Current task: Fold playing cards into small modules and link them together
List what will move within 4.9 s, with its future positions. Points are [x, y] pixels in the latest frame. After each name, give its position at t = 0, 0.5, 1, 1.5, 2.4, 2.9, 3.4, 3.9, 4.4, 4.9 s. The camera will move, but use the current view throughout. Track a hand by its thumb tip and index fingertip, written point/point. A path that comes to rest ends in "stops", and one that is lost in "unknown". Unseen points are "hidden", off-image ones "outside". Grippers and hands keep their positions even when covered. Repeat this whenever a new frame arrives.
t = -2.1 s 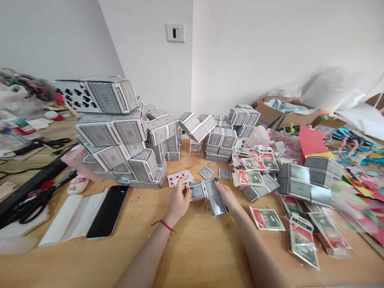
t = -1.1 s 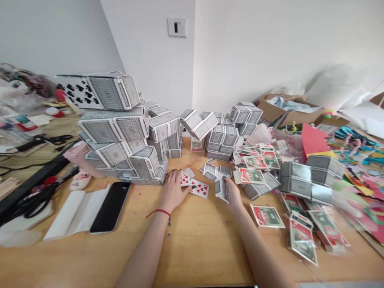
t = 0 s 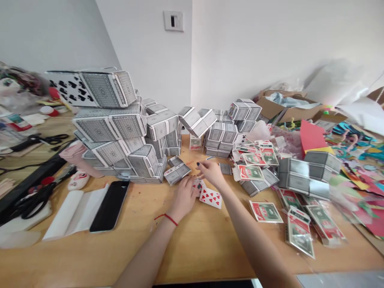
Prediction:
seven of hearts playing card: [211, 197] [209, 193] [214, 183] [208, 186] [200, 189] [201, 188] [200, 188] [200, 186] stops
spare red hearts playing card: [199, 182] [198, 182] [198, 191] hidden hidden hidden hidden hidden hidden hidden
left hand: [195, 188]/[197, 177] [194, 195]/[196, 182] [193, 188]/[192, 175] [201, 194]/[199, 176] [197, 190]/[196, 180] [194, 187]/[191, 193] [194, 185]/[194, 186] stops
right hand: [199, 166]/[199, 167] [208, 200]/[206, 186] [216, 181]/[215, 179] [209, 185]/[208, 182] [208, 185]/[205, 182] [206, 187]/[205, 185] [207, 186]/[204, 186] [207, 185]/[205, 184] stops

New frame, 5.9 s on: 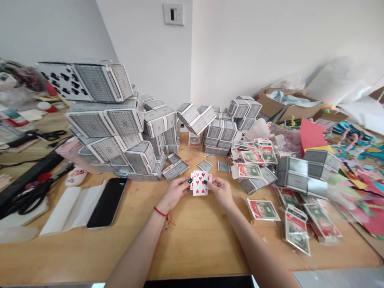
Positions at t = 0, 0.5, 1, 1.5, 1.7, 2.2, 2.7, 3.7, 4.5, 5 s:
seven of hearts playing card: [200, 183] [200, 184] [198, 185] [196, 186] [196, 186] [196, 185] [196, 183] [204, 186] [199, 185] [198, 192]
red hearts playing card: [192, 182] [191, 182] [207, 183] [206, 184] [205, 184] [206, 183] [205, 179] hidden hidden hidden
left hand: [193, 183]/[196, 180] [193, 183]/[196, 181] [195, 184]/[196, 180] [191, 185]/[188, 189] [189, 182]/[188, 189] [191, 181]/[189, 190] [191, 183]/[191, 188] [201, 193]/[202, 196] [193, 185]/[192, 190] [203, 188]/[200, 184]
right hand: [207, 183]/[207, 185] [207, 183]/[207, 185] [205, 185]/[205, 186] [203, 185]/[205, 188] [202, 186]/[205, 188] [203, 184]/[205, 187] [204, 184]/[200, 183] [209, 181]/[206, 185] [208, 186]/[203, 184] [199, 192]/[202, 194]

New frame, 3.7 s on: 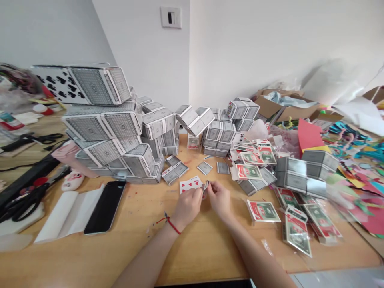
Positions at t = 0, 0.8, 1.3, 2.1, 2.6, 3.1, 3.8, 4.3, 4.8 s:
seven of hearts playing card: [204, 188] [199, 187] [198, 195] [197, 190] [195, 190] [196, 189] [198, 188] [198, 185] [196, 180]
left hand: [201, 196]/[202, 199] [193, 187]/[191, 193] [202, 190]/[200, 187] [192, 186]/[196, 186] [190, 186]/[189, 181] [190, 187]/[189, 178] [192, 188]/[190, 177] [192, 185]/[190, 174] [190, 179]/[189, 169]
right hand: [208, 183]/[206, 187] [208, 188]/[203, 186] [199, 194]/[202, 196] [203, 190]/[203, 190] [202, 187]/[200, 179] [203, 186]/[202, 176] [203, 187]/[203, 176] [205, 180]/[203, 171] [201, 176]/[200, 167]

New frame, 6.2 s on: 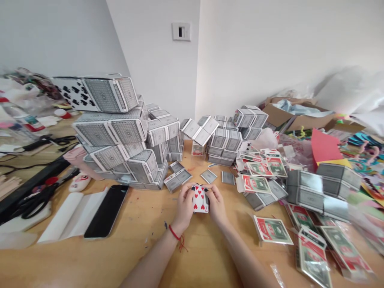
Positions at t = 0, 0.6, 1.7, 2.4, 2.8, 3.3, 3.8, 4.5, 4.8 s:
seven of hearts playing card: [200, 199] [198, 205] [195, 201] [196, 197] [198, 194] [199, 186] [201, 197] [197, 195] [197, 196]
right hand: [206, 191]/[204, 190] [205, 192]/[204, 200] [199, 196]/[196, 201] [199, 198]/[192, 197] [203, 195]/[198, 193] [211, 189]/[206, 191] [207, 192]/[204, 194] [205, 191]/[203, 189] [204, 193]/[202, 191]

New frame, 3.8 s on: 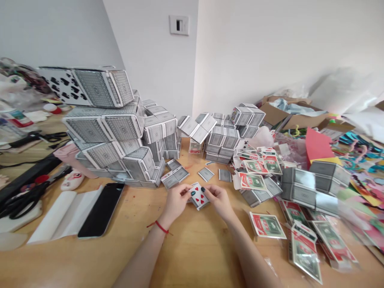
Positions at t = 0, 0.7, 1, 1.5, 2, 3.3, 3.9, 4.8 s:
seven of hearts playing card: [199, 195] [194, 193] [194, 194] [191, 200] [194, 193] [195, 192] [198, 192] [194, 190]
left hand: [193, 193]/[195, 191] [188, 189]/[190, 184] [187, 190]/[190, 188] [189, 189]/[189, 191] [192, 188]/[195, 185] [189, 190]/[193, 188] [195, 192]/[194, 183] [187, 190]/[189, 178]
right hand: [204, 189]/[201, 192] [202, 189]/[201, 187] [201, 191]/[200, 189] [200, 190]/[194, 194] [199, 192]/[197, 194] [201, 195]/[196, 189] [205, 189]/[202, 189] [202, 191]/[201, 182]

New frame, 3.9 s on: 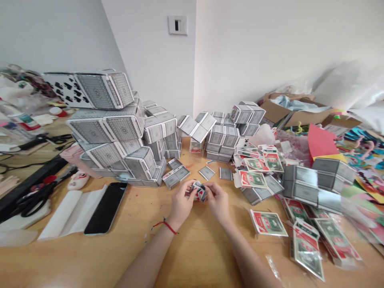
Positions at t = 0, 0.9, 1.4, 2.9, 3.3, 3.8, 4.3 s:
seven of hearts playing card: [199, 190] [194, 188] [198, 192] [198, 191] [198, 191] [198, 192] [213, 182]
left hand: [195, 190]/[195, 182] [187, 188]/[189, 176] [191, 187]/[196, 183] [198, 198]/[197, 197] [196, 199]/[200, 192] [197, 198]/[202, 192] [203, 197]/[205, 192]
right hand: [206, 187]/[202, 187] [203, 190]/[202, 181] [204, 188]/[198, 188] [202, 188]/[201, 180] [201, 190]/[201, 181] [200, 191]/[198, 184] [208, 187]/[216, 174]

